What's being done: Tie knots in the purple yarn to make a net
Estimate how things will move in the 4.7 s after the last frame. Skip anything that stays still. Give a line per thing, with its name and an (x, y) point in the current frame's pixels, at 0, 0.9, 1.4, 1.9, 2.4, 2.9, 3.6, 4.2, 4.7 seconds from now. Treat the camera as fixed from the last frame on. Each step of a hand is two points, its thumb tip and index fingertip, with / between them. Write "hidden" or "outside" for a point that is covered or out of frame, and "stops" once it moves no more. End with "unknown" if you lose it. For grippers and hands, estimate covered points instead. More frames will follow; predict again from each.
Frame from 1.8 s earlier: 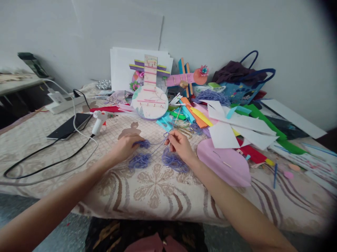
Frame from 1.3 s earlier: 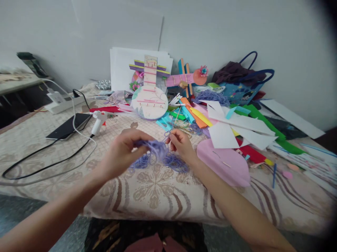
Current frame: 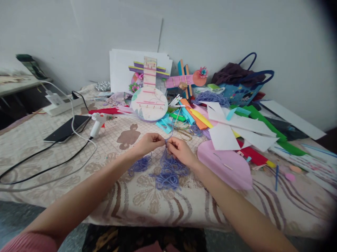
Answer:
purple yarn bundle: (166, 181) (166, 181) (166, 181) (166, 181) (166, 181) (166, 181) (164, 177) (184, 175) (184, 175)
purple yarn bundle: (175, 165) (175, 165) (175, 165) (175, 165) (175, 165) (181, 139) (146, 180) stops
left hand: (166, 143)/(164, 145) (166, 143)/(164, 147) (165, 145)/(164, 147) (163, 139)/(162, 143) (163, 136)/(159, 139) (163, 135)/(159, 139) (164, 135)/(159, 138) (166, 136)/(163, 140) (164, 141)/(163, 143)
right hand: (168, 145)/(169, 149) (166, 147)/(167, 150) (166, 148)/(168, 150) (172, 142)/(170, 145) (179, 167)/(169, 151) (186, 132)/(188, 134) (168, 178)/(161, 162) (175, 140)/(170, 141) (168, 143)/(167, 146)

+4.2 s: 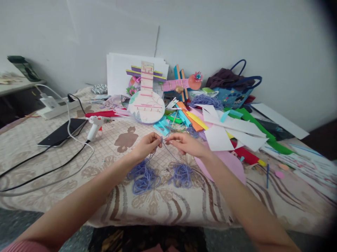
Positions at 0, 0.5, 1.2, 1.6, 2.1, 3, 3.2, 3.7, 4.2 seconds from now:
purple yarn bundle: (137, 170) (137, 170) (137, 170) (137, 170) (137, 170) (137, 170) (137, 170) (136, 151) (167, 181)
left hand: (164, 139)/(161, 142) (162, 143)/(161, 145) (162, 144)/(162, 146) (161, 145)/(162, 145) (161, 145)/(161, 146) (164, 149)/(164, 151) (148, 141)/(150, 138) (131, 147)/(134, 147) (156, 182)/(161, 150)
right hand: (172, 142)/(168, 143) (165, 146)/(165, 148) (165, 145)/(167, 149) (164, 146)/(166, 149) (165, 147)/(165, 149) (164, 144)/(168, 147) stops

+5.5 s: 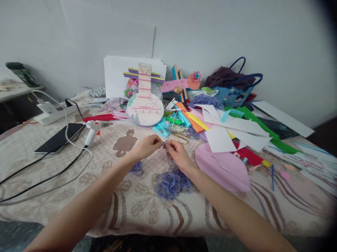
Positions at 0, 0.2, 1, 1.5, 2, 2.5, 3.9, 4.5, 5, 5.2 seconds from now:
purple yarn bundle: (183, 181) (183, 181) (183, 181) (183, 181) (183, 181) (183, 181) (183, 181) (180, 176) (184, 147) (153, 166)
right hand: (166, 145)/(166, 149) (166, 146)/(166, 150) (167, 147)/(167, 151) (166, 149)/(165, 152) (166, 148)/(166, 152) (166, 149)/(165, 152) (163, 155)/(159, 155) (186, 184)/(176, 167) (193, 144)/(183, 140) (169, 163)/(156, 158)

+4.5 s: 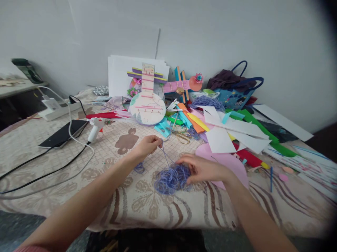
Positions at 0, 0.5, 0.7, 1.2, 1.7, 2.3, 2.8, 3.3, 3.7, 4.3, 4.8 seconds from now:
purple yarn bundle: (181, 174) (185, 145) (155, 162) (146, 178) stops
left hand: (164, 140)/(161, 145) (164, 141)/(160, 144) (164, 140)/(160, 144) (163, 140)/(160, 143) (174, 153)/(170, 154) (176, 159)/(170, 159) (176, 160)/(170, 161) (173, 156)/(167, 156) (165, 143)/(160, 145) (167, 145)/(162, 147) (167, 145)/(164, 147)
right hand: (186, 182)/(177, 166) (194, 143)/(184, 139) (171, 161)/(158, 155) (178, 179)/(169, 173) (176, 188)/(173, 189) (178, 186)/(177, 189) (208, 180)/(203, 180) (223, 118)/(217, 112) (185, 121)/(183, 120) (167, 147)/(166, 150) (173, 153)/(172, 152)

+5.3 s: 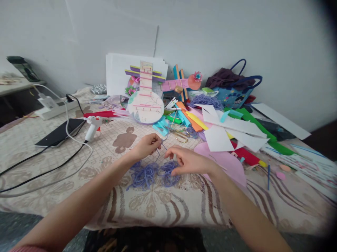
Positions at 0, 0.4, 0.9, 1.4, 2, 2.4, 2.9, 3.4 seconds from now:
purple yarn bundle: (170, 174) (186, 168) (180, 175) stops
right hand: (172, 173)/(166, 158) (190, 165)/(180, 157) (167, 186)/(165, 183) (167, 172)/(168, 175) (189, 129)/(186, 123) (165, 146)/(163, 148) (165, 147)/(165, 150) (165, 148)/(167, 151)

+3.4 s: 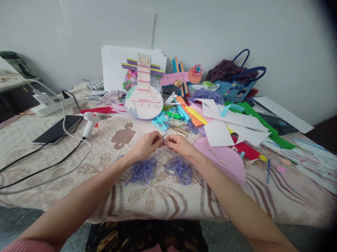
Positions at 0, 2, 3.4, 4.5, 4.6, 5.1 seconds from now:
purple yarn bundle: hidden (129, 159) (163, 185) stops
left hand: (162, 142)/(162, 143) (128, 161)/(140, 151) (146, 141)/(159, 139) (161, 142)/(159, 146) stops

